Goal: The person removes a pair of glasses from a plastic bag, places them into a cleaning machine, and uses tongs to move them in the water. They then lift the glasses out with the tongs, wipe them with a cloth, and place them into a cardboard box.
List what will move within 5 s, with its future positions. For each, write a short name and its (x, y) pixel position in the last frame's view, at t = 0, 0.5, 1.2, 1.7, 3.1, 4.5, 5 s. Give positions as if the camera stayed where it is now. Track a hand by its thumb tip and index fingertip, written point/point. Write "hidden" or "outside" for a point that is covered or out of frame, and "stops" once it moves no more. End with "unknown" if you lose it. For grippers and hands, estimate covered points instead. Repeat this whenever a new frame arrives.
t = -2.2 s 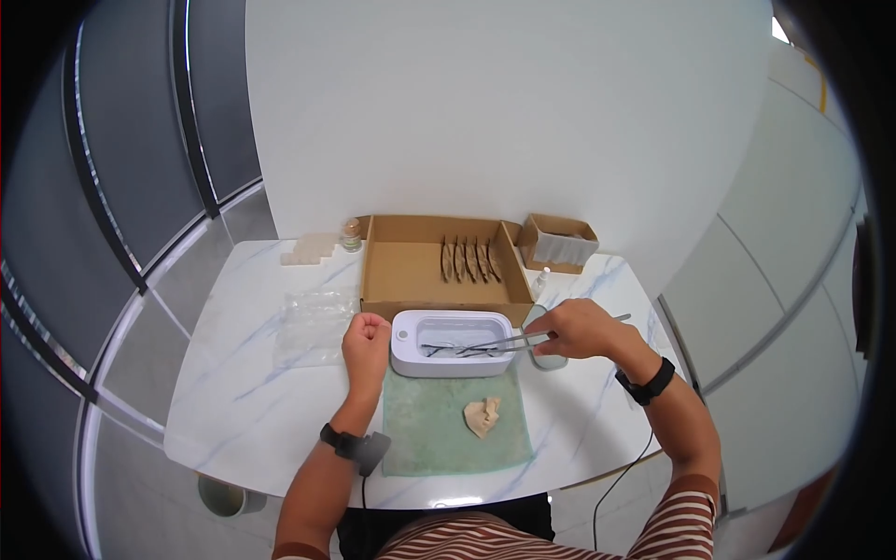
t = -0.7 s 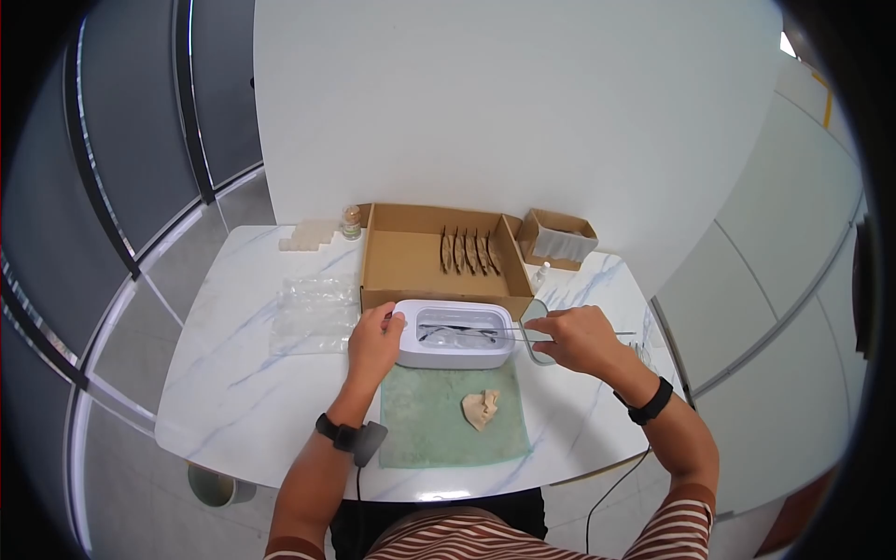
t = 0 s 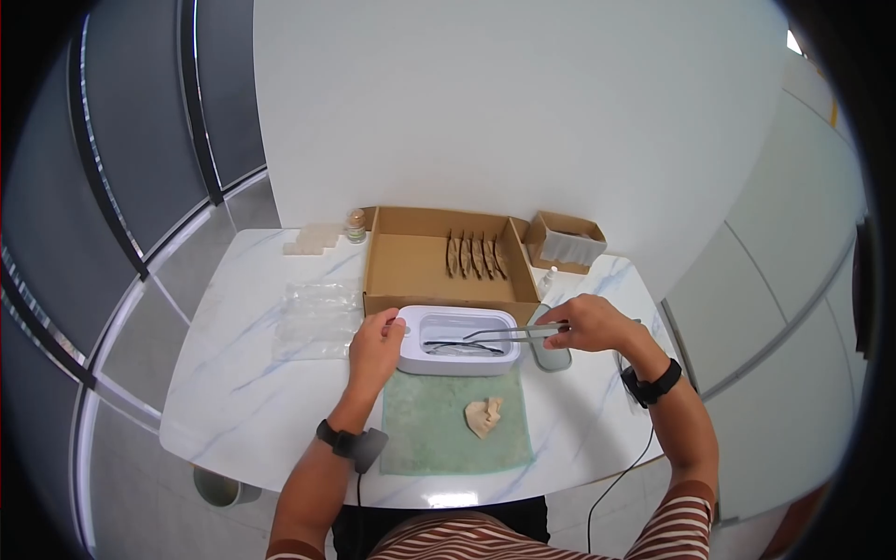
long metal tongs: (540, 330) (540, 324) (553, 311) (546, 296) (553, 302) (528, 329) (543, 312)
black-armed eyeglasses: (463, 347) (464, 336) (463, 338) (463, 338) (463, 338) (459, 343) (469, 324)
left hand: (399, 321)/(394, 313) (399, 321)/(395, 313) (379, 314)/(380, 306) (395, 355)/(398, 314) (403, 341)/(404, 315) (357, 319)/(345, 345) (362, 320)/(349, 346)
right hand: (549, 347)/(543, 328) (548, 339)/(541, 321) (564, 339)/(563, 314) (559, 323)/(559, 295) (566, 324)/(563, 300) (542, 343)/(532, 325) (556, 328)/(550, 312)

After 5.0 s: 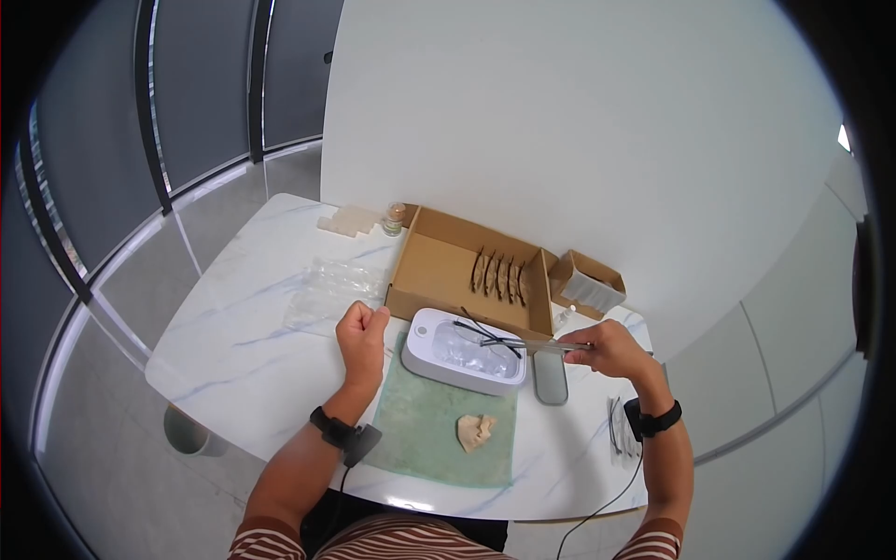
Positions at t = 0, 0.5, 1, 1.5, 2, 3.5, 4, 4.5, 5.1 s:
long metal tongs: (557, 346) (544, 354) (555, 350) (555, 350) (541, 377) (538, 391) (518, 418) (584, 393) (570, 396)
black-armed eyeglasses: (484, 340) (474, 350) (483, 342) (494, 325) (501, 332) (470, 348) (430, 399) stops
right hand: (566, 364)/(563, 347) (551, 368)/(548, 353) (560, 366)/(559, 350) (567, 372)/(570, 353) (544, 382)/(531, 381) (547, 402)/(541, 396) (526, 430)/(522, 408) (582, 403)/(587, 386) (568, 409)/(574, 394)

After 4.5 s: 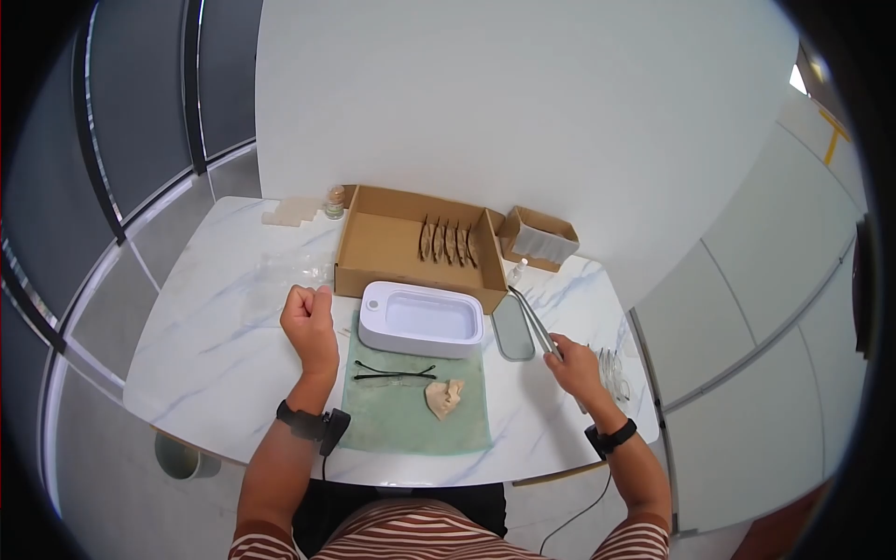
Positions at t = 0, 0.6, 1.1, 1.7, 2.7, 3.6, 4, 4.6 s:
black-armed eyeglasses: (395, 374) (395, 374) (395, 374) (393, 376) (389, 401) (417, 394) stops
beige wiping cloth: (444, 398) (444, 398) (444, 398) (441, 375) (463, 382) (458, 394) (455, 387) (449, 377)
left hand: (322, 287)/(310, 313) (324, 288)/(311, 314) (407, 353)/(400, 345) (380, 384)/(375, 376) (377, 375)/(387, 373) (382, 397)/(378, 394) (380, 396)/(383, 395) (377, 407)/(378, 402)
right hand: (548, 353)/(551, 337) (536, 363)/(540, 346) (488, 392)/(487, 374) (446, 389)/(442, 379) (474, 393)/(468, 381) (475, 403)/(461, 399) (454, 394)/(449, 387) (449, 381)/(446, 380)

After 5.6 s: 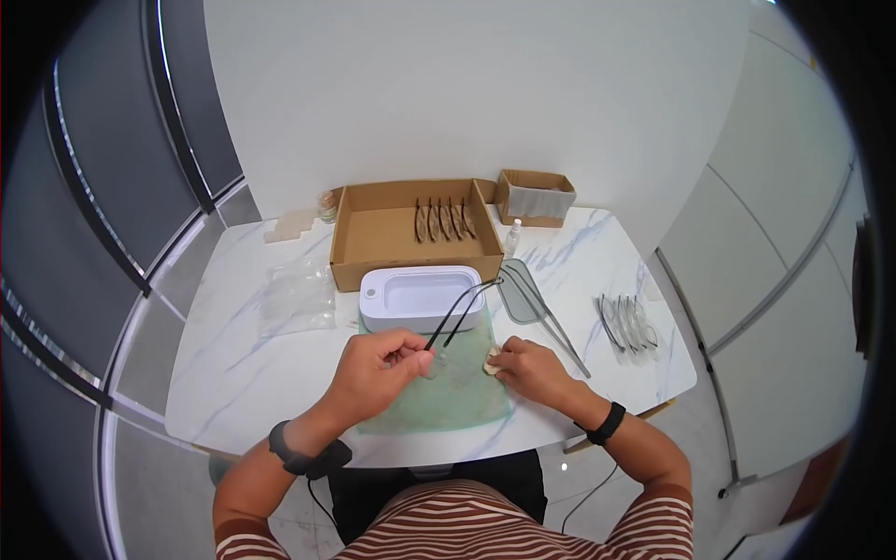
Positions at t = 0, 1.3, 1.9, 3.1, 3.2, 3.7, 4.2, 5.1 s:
black-armed eyeglasses: (447, 340) (475, 345) (488, 353) (425, 357) (423, 359) (421, 360) stops
beige wiping cloth: (493, 361) (557, 305) (486, 356) (461, 367) (448, 357) (436, 351) (422, 376) (432, 356)
left hand: (428, 359)/(429, 355) (451, 360)/(451, 354) (468, 366)/(470, 354) (399, 383)/(392, 376) (397, 385)/(391, 379) (401, 394)/(397, 387) stops
right hand: (501, 376)/(493, 362) (562, 309)/(558, 293) (494, 348)/(481, 348) (484, 374)/(465, 364) (474, 372)/(454, 358) (456, 371)/(440, 359) (440, 403)/(412, 389) (450, 374)/(442, 360)

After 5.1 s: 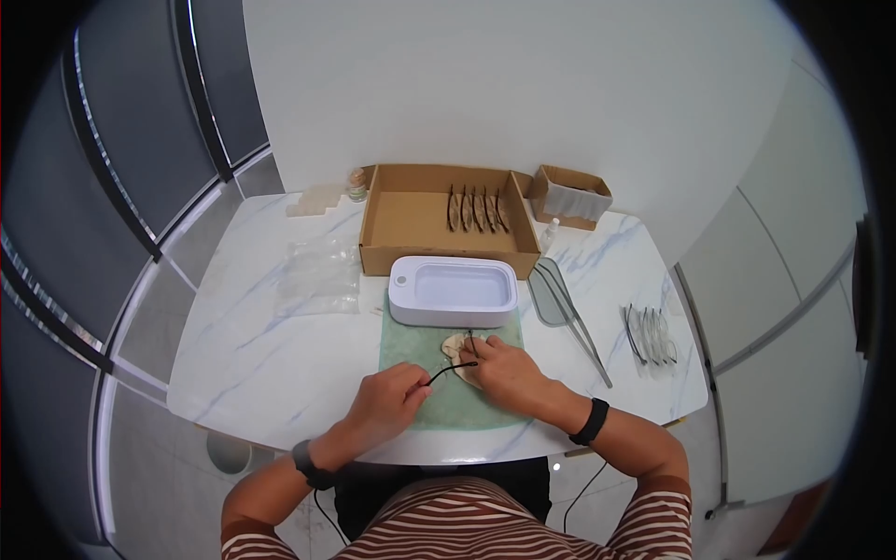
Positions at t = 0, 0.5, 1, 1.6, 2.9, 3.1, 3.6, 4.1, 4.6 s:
black-armed eyeglasses: (451, 364) (442, 367) (440, 358) (445, 354) (456, 362) (460, 373) (463, 348) (458, 328) (473, 352)
beige wiping cloth: (461, 353) (498, 390) (497, 394) (497, 394) (495, 341) (488, 337) (462, 360) (445, 385) (495, 318)
left hand: (427, 391)/(422, 384) (413, 376)/(415, 370) (416, 369)/(419, 361) (431, 357)/(429, 349) (452, 370)/(460, 374) (469, 373)/(475, 379) (461, 357)/(471, 361) (455, 336)/(465, 338) (474, 360)/(483, 361)
right hand: (477, 373)/(470, 357) (513, 379)/(506, 363) (499, 376)/(487, 353) (486, 373)/(473, 355) (506, 346)/(503, 330) (500, 342)/(494, 325) (483, 368)/(466, 355) (474, 401)/(447, 388) (511, 319)/(502, 302)

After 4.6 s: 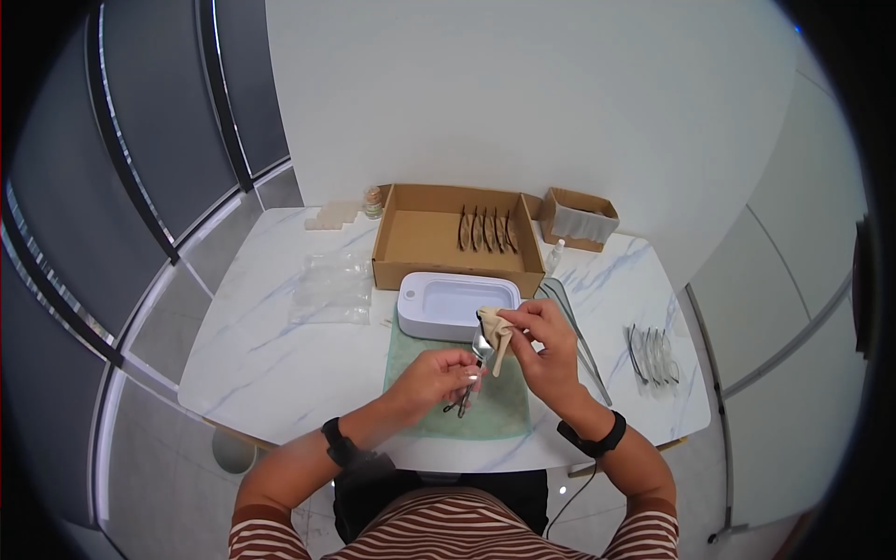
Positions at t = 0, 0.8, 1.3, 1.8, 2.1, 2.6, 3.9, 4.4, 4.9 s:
black-armed eyeglasses: (473, 364) (430, 254) (450, 222) (451, 228) stops
beige wiping cloth: (496, 333) (475, 393) (475, 393) (475, 393) (475, 393) (475, 393) hidden hidden hidden
eyeglasses in a clear plastic bag: (636, 354) (636, 354) hidden hidden hidden hidden (653, 350) (650, 356) (549, 277)
left hand: (474, 372)/(482, 374) (428, 255)/(425, 263) (445, 225)/(441, 230) (445, 232)/(443, 237) (445, 232)/(443, 237) (442, 229)/(442, 237) (630, 329)/(635, 323) (626, 321)/(626, 323) (491, 254)/(493, 261)
right hand: (509, 333)/(500, 317) (507, 349)/(495, 337) (477, 200)/(471, 201) (475, 206)/(473, 208) (477, 206)/(475, 209) (482, 203)/(479, 207) (653, 380)/(659, 378) (659, 378)/(662, 382) (628, 286)/(621, 279)

